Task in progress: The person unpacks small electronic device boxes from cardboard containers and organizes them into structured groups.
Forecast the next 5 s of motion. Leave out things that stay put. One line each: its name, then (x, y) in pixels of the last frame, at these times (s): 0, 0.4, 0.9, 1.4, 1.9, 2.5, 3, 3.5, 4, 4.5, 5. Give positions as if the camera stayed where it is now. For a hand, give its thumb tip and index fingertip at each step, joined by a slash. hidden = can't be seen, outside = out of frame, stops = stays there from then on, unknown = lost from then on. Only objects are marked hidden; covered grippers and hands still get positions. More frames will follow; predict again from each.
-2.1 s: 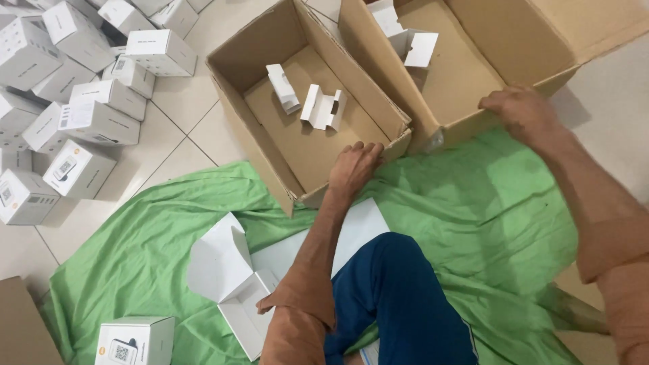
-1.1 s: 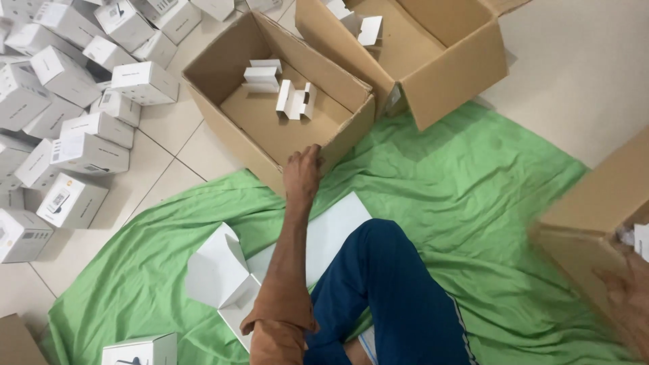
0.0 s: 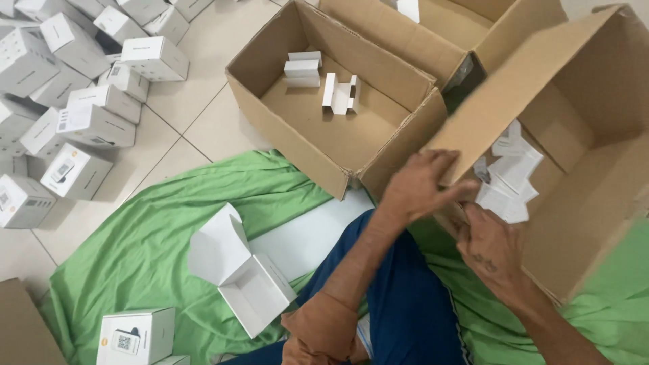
brown cardboard carton with leaflets: (548, 162) (508, 146) (440, 180) (394, 230) stops
white device box: (248, 284) (248, 284) (238, 291) (251, 297) (275, 314) (271, 294) (264, 302) (272, 305) (275, 307) (276, 306) (294, 305)
left hand: (460, 180)/(446, 145) (397, 169)/(387, 168) (237, 281)/(231, 277) (208, 296)/(220, 283) (244, 334)/(235, 303) (238, 317)/(238, 303) (236, 323)/(226, 311) (235, 344)/(223, 317) (237, 350)/(220, 321) (243, 353)/(216, 323) (265, 358)/(238, 317)
right hand: (459, 222)/(461, 215) (404, 195)/(404, 181) (342, 214)/(345, 190) (239, 251)/(246, 258) (288, 291)/(257, 278) (274, 280)/(264, 273) (289, 298)/(267, 275) (279, 300)/(261, 274) (279, 306)/(249, 285) (280, 304)/(247, 284) (285, 315)/(268, 285)

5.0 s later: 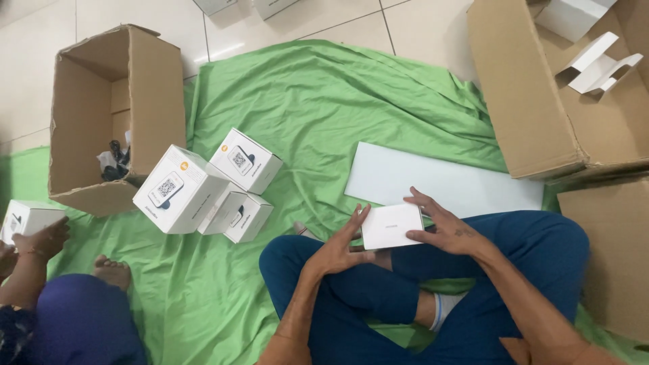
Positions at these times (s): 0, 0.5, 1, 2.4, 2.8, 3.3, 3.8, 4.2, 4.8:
white device box: (391, 226) (363, 90) (363, 90) (363, 90) (363, 90) (363, 90) (364, 83) (371, 85) (360, 185)
left hand: (374, 254)/(369, 204) (345, 165)/(323, 128) (260, 287)/(252, 273) (325, 277)/(314, 261) (269, 282)/(267, 273) (263, 202)/(264, 195) (328, 190)/(326, 184) (332, 198)/(331, 192) (342, 202)/(333, 194)
right hand: (410, 234)/(405, 197) (396, 150)/(410, 111) (410, 198)/(413, 174) (434, 251)/(436, 240) (416, 232)/(422, 224) (382, 212)/(385, 196) (336, 111)/(369, 72) (345, 114)/(384, 81) (378, 200)/(393, 179)

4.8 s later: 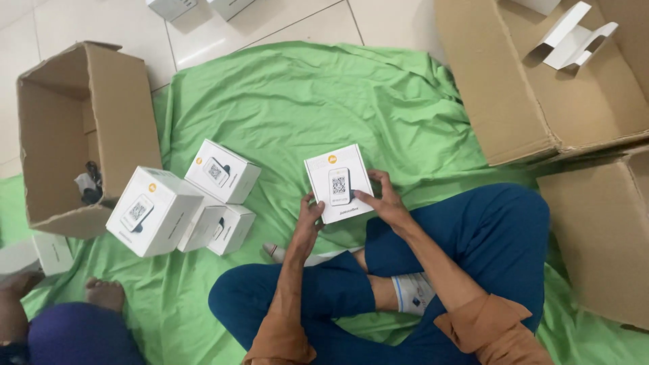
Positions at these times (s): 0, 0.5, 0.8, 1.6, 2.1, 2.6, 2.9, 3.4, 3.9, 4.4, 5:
white device box: (340, 184) (341, 187) (345, 190) (336, 174) (343, 178) (367, 192) (369, 197) (360, 208) (352, 197) stops
left hand: (321, 203)/(314, 195) (317, 203)/(314, 197) (318, 202)/(310, 190) (331, 215)/(309, 184) (302, 180)/(307, 184) (318, 197)/(316, 175) (324, 196)/(316, 179) (317, 238)/(318, 194) (319, 226)/(310, 190) (330, 231)/(311, 190) (318, 216)/(309, 192)
right hand: (355, 198)/(370, 174) (354, 205)/(362, 188) (358, 205)/(362, 203) (360, 158)/(339, 142) (349, 226)/(345, 211) (372, 179)/(361, 160) (385, 196)/(368, 169) (405, 229)/(365, 188) (376, 233)/(352, 176) (373, 231)/(357, 169) (369, 211)/(363, 169)

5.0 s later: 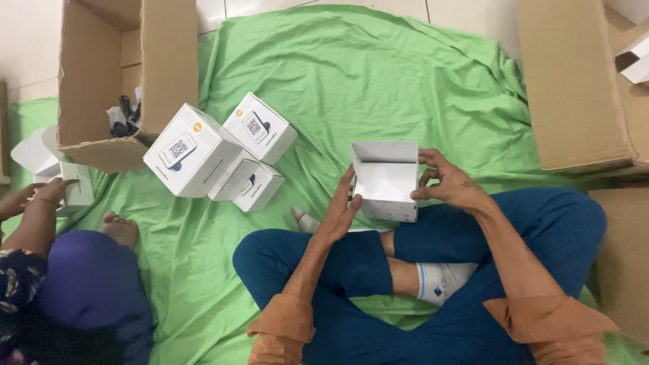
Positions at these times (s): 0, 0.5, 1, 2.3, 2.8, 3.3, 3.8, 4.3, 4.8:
white device box: (385, 182) (397, 194) (392, 201) outside stops
white device box: (191, 151) (191, 151) (191, 151) (324, 143) (393, 184) (397, 169) (398, 158) (396, 169) (424, 184)
white cardboard insert with round hole: hidden hidden hidden hidden hidden hidden (396, 166) (393, 178) (422, 176)
left hand: (360, 193)/(352, 167) (366, 207)/(364, 173) (374, 201)/(358, 177) (309, 173)/(280, 162) (385, 215)/(382, 204) (404, 199)/(400, 183) (399, 225)/(401, 195) (379, 207)/(372, 198) (412, 187)/(403, 174)
right hand: (413, 198)/(414, 155) (429, 217)/(413, 173) (401, 208)/(417, 176) (349, 143)/(357, 117) (414, 159)/(418, 133) (413, 209)/(420, 159) (440, 116)/(443, 110) (401, 181)/(413, 154) (458, 186)/(471, 166)

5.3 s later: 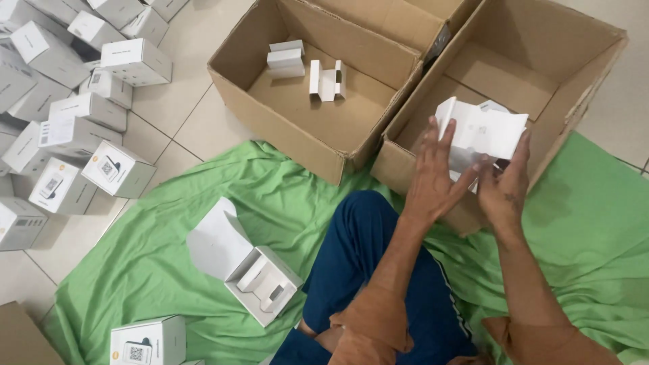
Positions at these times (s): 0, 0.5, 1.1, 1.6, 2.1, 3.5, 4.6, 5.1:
small brown cardboard carton: (314, 86) (314, 86) (314, 86) (314, 86) (314, 86) (310, 69) (296, 70) (284, 98)
brown cardboard carton with open flaps: (416, 20) (416, 20) (416, 20) (416, 20) (416, 20) (416, 20) (432, 25) (396, 42)
brown cardboard carton with leaflets: (502, 112) (502, 112) (502, 112) (502, 112) (502, 112) (513, 154) (525, 184) (525, 184)
white cardboard insert with round hole: (482, 134) (497, 130) (487, 122) (435, 163) (430, 143) hidden (428, 70) (428, 70)
left hand: (472, 169)/(442, 125) (428, 200)/(420, 170) (410, 191)/(401, 157) (437, 179)/(425, 158) (417, 150)/(413, 137) (318, 143)/(319, 132) (301, 164)/(299, 154) (268, 194)/(254, 177)
right hand: (481, 158)/(519, 132) (476, 154)/(507, 108) (474, 153)/(507, 102) (437, 200)/(471, 129) (453, 175)/(449, 141) (484, 119)/(501, 126) (406, 134)/(399, 110) (378, 157)/(377, 128)

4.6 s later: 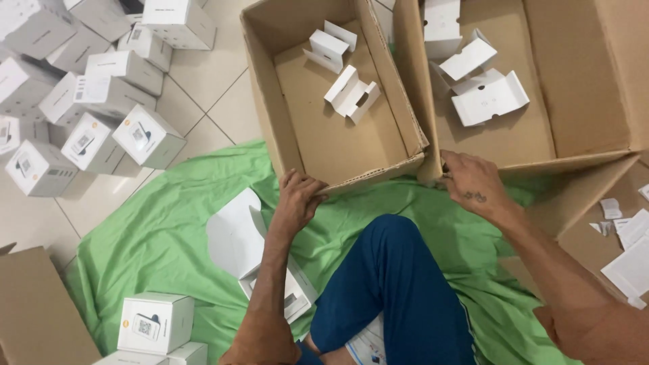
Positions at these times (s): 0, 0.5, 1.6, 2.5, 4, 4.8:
small brown cardboard carton: (335, 96) (319, 129) (333, 137) stops
brown cardboard carton with open flaps: (517, 86) (495, 96) (477, 105) stops
folded white cardboard insert: (289, 299) (289, 299) (287, 225) (353, 121) stops
bunch of white paper leaflets: hidden hidden hidden hidden (613, 274) outside
left hand: (326, 195)/(326, 185) (288, 227)/(275, 209) (265, 246)/(252, 222) (273, 296)/(259, 277) (576, 283)/(595, 248) (361, 277)/(358, 266)
right hand: (449, 177)/(444, 150) (415, 207)/(420, 175) (304, 268)/(296, 259) (276, 296)/(260, 270) (589, 276)/(599, 262) (451, 279)/(459, 261)

